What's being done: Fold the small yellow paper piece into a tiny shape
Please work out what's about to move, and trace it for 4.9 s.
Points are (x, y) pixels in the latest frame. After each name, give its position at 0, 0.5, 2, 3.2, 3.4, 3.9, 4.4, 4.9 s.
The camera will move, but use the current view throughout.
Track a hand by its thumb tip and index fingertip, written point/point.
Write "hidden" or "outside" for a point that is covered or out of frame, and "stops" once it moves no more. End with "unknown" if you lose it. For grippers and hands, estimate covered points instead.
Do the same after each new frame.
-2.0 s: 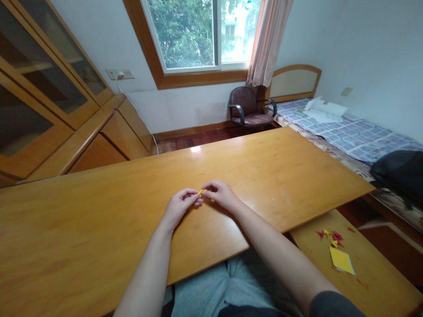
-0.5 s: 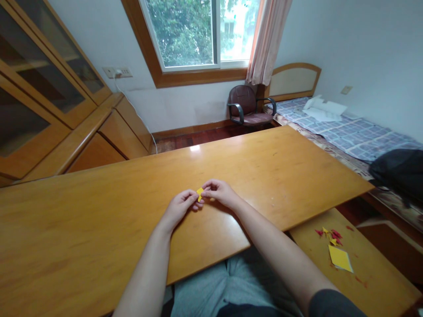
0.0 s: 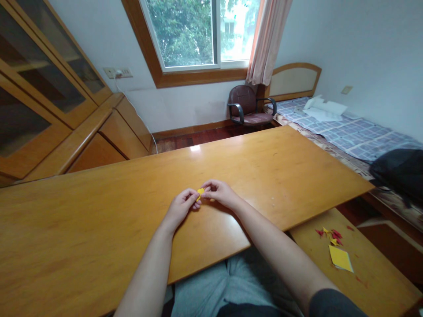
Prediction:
right hand: (201, 197)/(202, 189) (200, 195)/(200, 190) (201, 194)/(203, 190) (202, 193)/(201, 194) (202, 193)/(201, 196) (200, 197)/(200, 200) (198, 200)/(203, 203) (199, 200)/(203, 203)

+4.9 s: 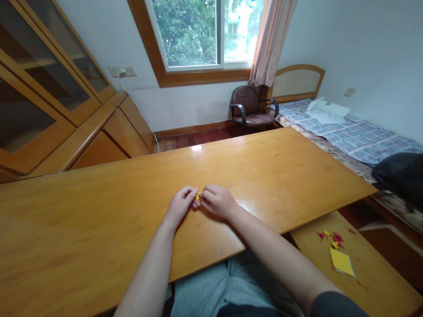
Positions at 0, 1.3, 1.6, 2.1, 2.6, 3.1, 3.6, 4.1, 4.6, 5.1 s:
small folded yellow paper: (198, 197) (200, 194) (201, 194) (200, 195) (200, 195) (200, 192) (202, 194) (203, 193) stops
right hand: (200, 200)/(204, 202) (200, 197)/(202, 198) (200, 198)/(203, 199) (199, 197)/(201, 199) (200, 198)/(203, 199) (201, 195)/(203, 195) (203, 194)/(203, 194) (203, 193)/(203, 191) (203, 192)/(203, 195) (202, 192)/(203, 195)

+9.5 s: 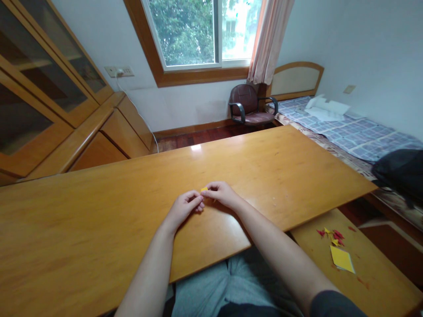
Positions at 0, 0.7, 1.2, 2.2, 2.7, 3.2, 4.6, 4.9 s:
left hand: (204, 198)/(202, 202) (203, 195)/(200, 200) (202, 194)/(199, 196) (199, 192)/(198, 196) (196, 192)/(197, 197) (199, 193)/(199, 197) (198, 192)/(198, 197) (200, 196)/(200, 201)

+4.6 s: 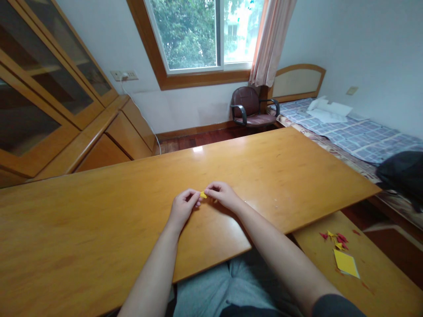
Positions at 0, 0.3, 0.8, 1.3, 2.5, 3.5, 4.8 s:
left hand: (200, 193)/(200, 198) (202, 197)/(202, 202) (200, 194)/(201, 199) (202, 194)/(205, 199) (207, 198)/(205, 204) (202, 192)/(201, 194) (198, 191)/(199, 189)
right hand: (205, 192)/(206, 195) (206, 191)/(207, 194) (205, 191)/(206, 186) (205, 194)/(207, 192) (205, 193)/(207, 193) (206, 193)/(206, 188) (208, 191)/(211, 190)

